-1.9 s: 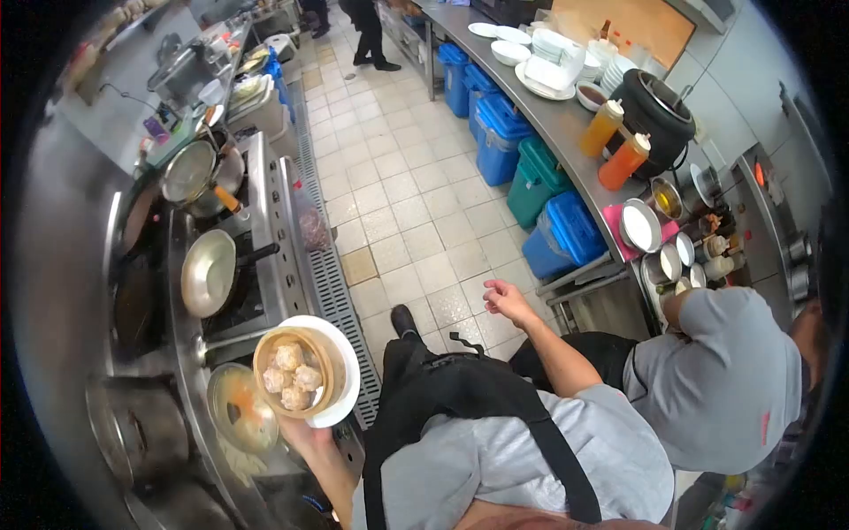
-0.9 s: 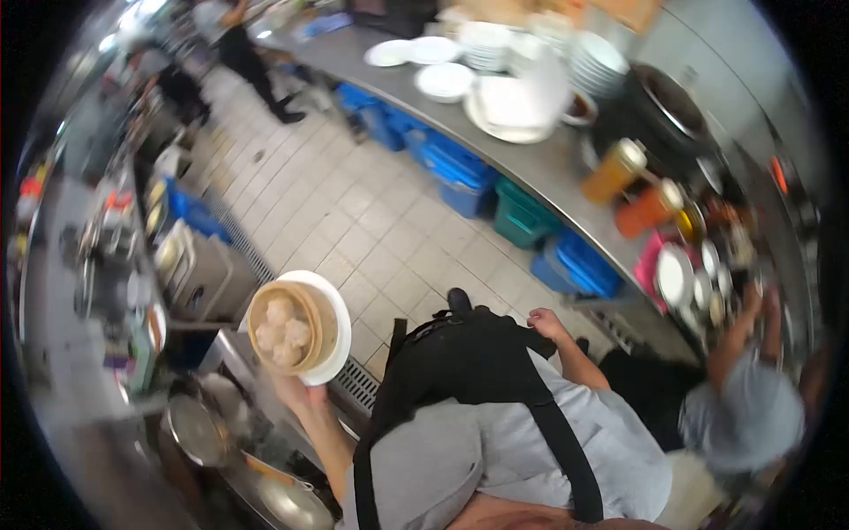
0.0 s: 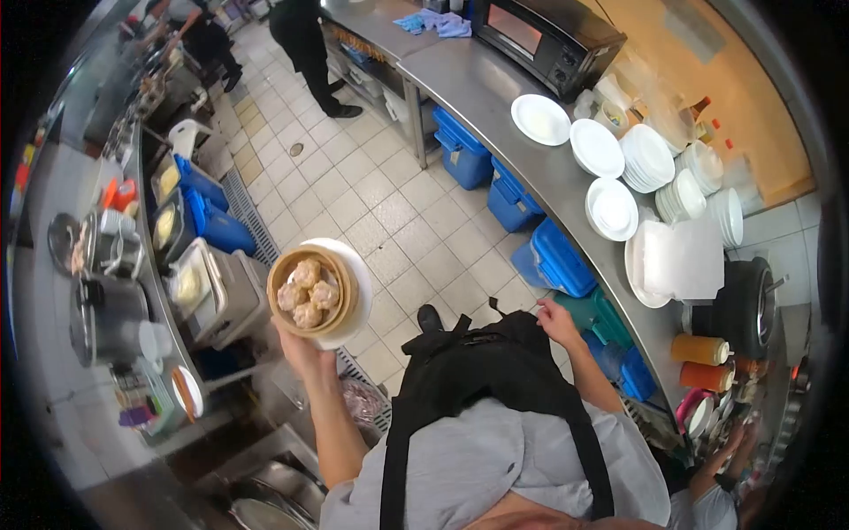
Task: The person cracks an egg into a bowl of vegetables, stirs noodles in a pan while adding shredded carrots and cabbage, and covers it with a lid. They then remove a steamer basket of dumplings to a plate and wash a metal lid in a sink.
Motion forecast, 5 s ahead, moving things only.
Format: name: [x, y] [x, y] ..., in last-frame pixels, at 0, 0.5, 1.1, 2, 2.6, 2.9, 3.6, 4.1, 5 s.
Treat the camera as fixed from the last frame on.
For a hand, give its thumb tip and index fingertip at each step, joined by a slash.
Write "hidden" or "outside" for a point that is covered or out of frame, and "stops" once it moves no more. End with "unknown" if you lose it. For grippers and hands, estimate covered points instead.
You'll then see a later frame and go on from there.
bamboo dumpling steamer on white plate: [314, 291] [376, 91] [414, 76] [442, 54] [442, 54] [442, 54] hidden hidden hidden
hinged metal lid with black knob: [767, 313] [767, 313] [767, 313] [767, 313] [767, 313] [767, 313] [763, 323] [786, 310] [761, 315]
left hand: [279, 313]/[290, 291] [338, 97]/[350, 91] [385, 69]/[401, 68] [500, 116]/[505, 116] [763, 247]/[770, 245] [782, 288]/[789, 287] [764, 305]/[767, 309] [798, 301]/[802, 304] [760, 292]/[764, 294]
right hand: [541, 312]/[539, 303] [550, 241]/[547, 235] [532, 162]/[533, 160] [496, 324]/[501, 326] [499, 427]/[498, 424] [508, 417]/[506, 418] [588, 407]/[584, 411] [620, 417]/[617, 421] [758, 343]/[753, 336]

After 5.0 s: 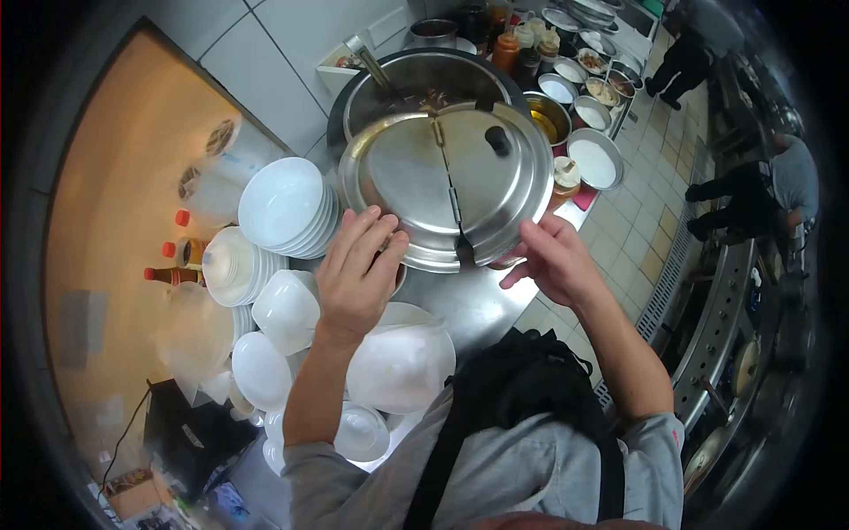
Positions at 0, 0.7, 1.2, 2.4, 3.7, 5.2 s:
hinged metal lid with black knob: [446, 185] [485, 173] [720, 192] [744, 163] [674, 17] [638, 3]
left hand: [398, 245]/[400, 236] [399, 249]/[416, 228] [686, 199]/[672, 191] [696, 94]/[691, 96] [660, 27]/[655, 28] outside
right hand: [522, 225]/[500, 224] [542, 237]/[510, 224] [720, 244]/[715, 231] [743, 180]/[743, 177] [687, 30]/[683, 28] [652, 8]/[649, 9]

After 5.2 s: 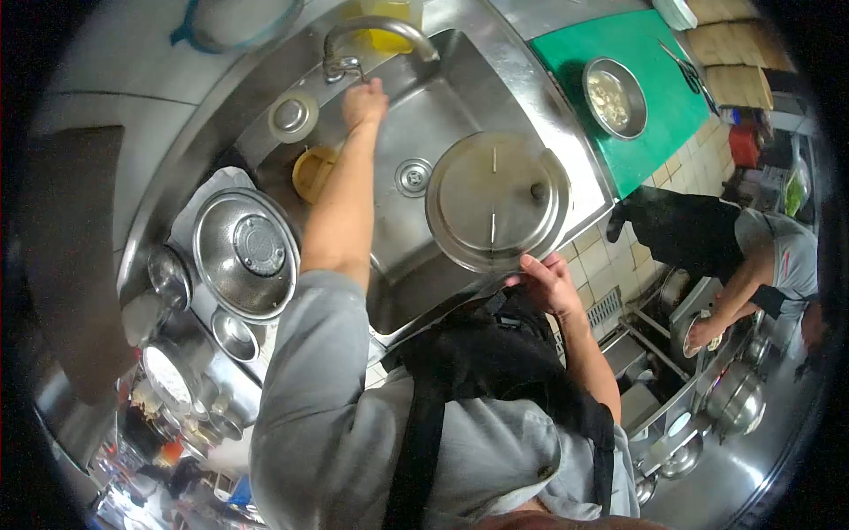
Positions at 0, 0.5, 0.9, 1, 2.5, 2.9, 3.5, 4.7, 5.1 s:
hinged metal lid with black knob: [496, 201] [461, 153] [414, 147] [412, 142] [401, 180] [397, 193] [393, 189] [376, 157] [403, 172]
blue-green scouring sponge: hidden hidden [491, 164] [491, 164] [372, 138] [371, 128] [416, 133] [387, 168] [356, 140]
left hand: [381, 84]/[380, 93] [412, 111]/[389, 100] [366, 149]/[379, 146] [380, 143]/[386, 144] [388, 167]/[386, 162] [387, 186]/[386, 183] [355, 208]/[365, 202] [354, 172]/[358, 160] [374, 158]/[379, 156]
right hand: [525, 259]/[516, 248] [497, 196]/[487, 193] [463, 187]/[455, 182] [464, 189]/[460, 178] [383, 138]/[367, 118] [381, 127]/[369, 115] [420, 122]/[407, 110] [398, 165]/[385, 157] [375, 142]/[353, 127]

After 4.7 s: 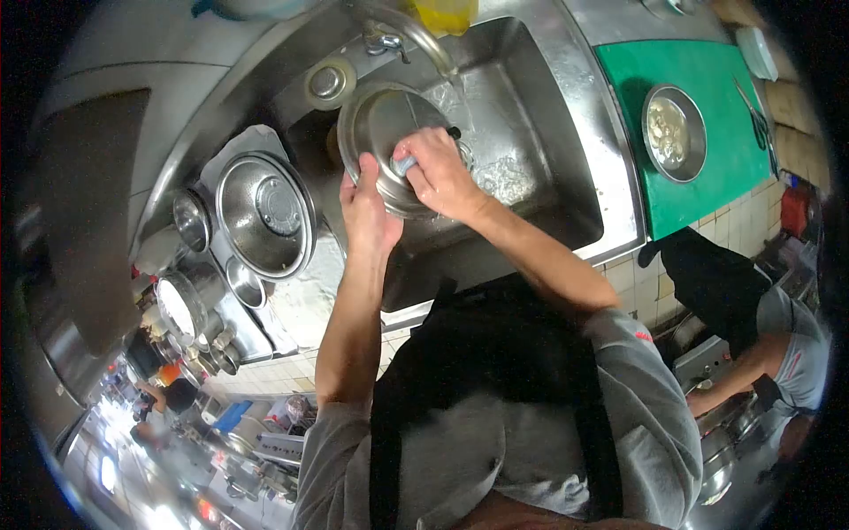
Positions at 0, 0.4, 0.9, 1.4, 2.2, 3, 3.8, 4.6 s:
hinged metal lid with black knob: [398, 148] [424, 168] [416, 172] [387, 178] [387, 147] [412, 145] [423, 171] [391, 138]
blue-green scouring sponge: [405, 164] [369, 136] [405, 84] [467, 152] [474, 128] [414, 128] [409, 88] [465, 175]
left hand: [372, 162]/[380, 147] [395, 150]/[403, 146] [376, 175]/[386, 174] [317, 186]/[331, 179] [326, 186]/[355, 155] [354, 166]/[385, 145] [388, 172]/[406, 170] [347, 159]/[367, 148]
right hand: [421, 160]/[408, 149] [394, 136]/[373, 118] [411, 100]/[402, 82] [461, 140]/[460, 129] [473, 134]/[472, 111] [424, 142]/[411, 113] [406, 116]/[391, 92] [468, 167]/[458, 145]

